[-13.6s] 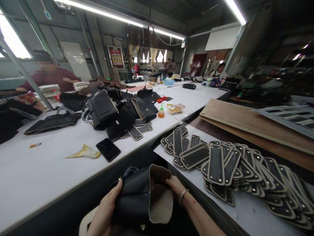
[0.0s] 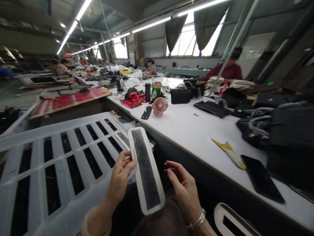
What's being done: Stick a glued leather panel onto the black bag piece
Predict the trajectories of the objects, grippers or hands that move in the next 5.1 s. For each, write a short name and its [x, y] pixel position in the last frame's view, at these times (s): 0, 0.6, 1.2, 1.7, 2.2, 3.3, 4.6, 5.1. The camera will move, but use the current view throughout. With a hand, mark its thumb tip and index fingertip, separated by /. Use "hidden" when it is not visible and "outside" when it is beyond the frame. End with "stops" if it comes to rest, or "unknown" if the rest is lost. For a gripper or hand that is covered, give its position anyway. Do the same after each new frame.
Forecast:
black leather bag piece: hidden hidden [279, 234] outside outside outside outside outside
cream-edged leather panel with grey centre: [146, 170] outside outside outside outside outside outside outside
left hand: [136, 158]/[134, 156] [230, 181]/[243, 192] [269, 235]/[258, 216] [277, 229]/[261, 213] outside/[251, 227] unknown
right hand: [171, 170]/[168, 163] outside/[242, 200] outside outside outside outside outside outside

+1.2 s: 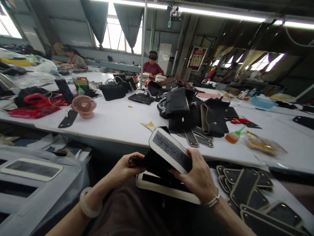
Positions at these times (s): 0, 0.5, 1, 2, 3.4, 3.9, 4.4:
black leather bag piece: [153, 165] [159, 164] [160, 174] [153, 195] stops
cream-edged leather panel with grey centre: [171, 151] [177, 151] [173, 162] [164, 179] [168, 186] [168, 186] [169, 182]
left hand: [146, 170]/[146, 162] [149, 163]/[147, 159] [150, 178]/[151, 171] unknown
right hand: [172, 167]/[184, 151] [175, 167]/[187, 153] [176, 178]/[188, 158] [171, 198]/[165, 166] [169, 190]/[164, 177] stops

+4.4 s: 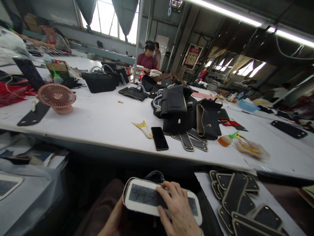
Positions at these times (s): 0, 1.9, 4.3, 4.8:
left hand: [134, 191]/[141, 195] [127, 187]/[140, 191] unknown
right hand: [164, 211]/[155, 192] [147, 197]/[144, 192] unknown

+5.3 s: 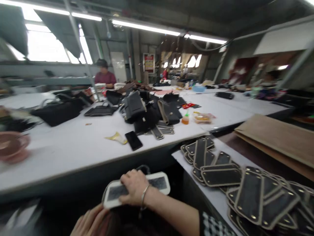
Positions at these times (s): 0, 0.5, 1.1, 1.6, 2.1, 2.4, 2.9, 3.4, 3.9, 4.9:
black leather bag piece: [135, 210] [128, 218] [127, 217] [127, 219] [128, 219] [128, 218] [120, 218] [116, 218] stops
right hand: [118, 204]/[122, 187] [119, 201]/[121, 189] [120, 201]/[120, 190] [120, 201]/[121, 190] [120, 202]/[121, 190] [119, 202]/[120, 191] [119, 202]/[113, 202] [119, 208]/[106, 205] [116, 203]/[106, 207] [113, 202]/[105, 203]

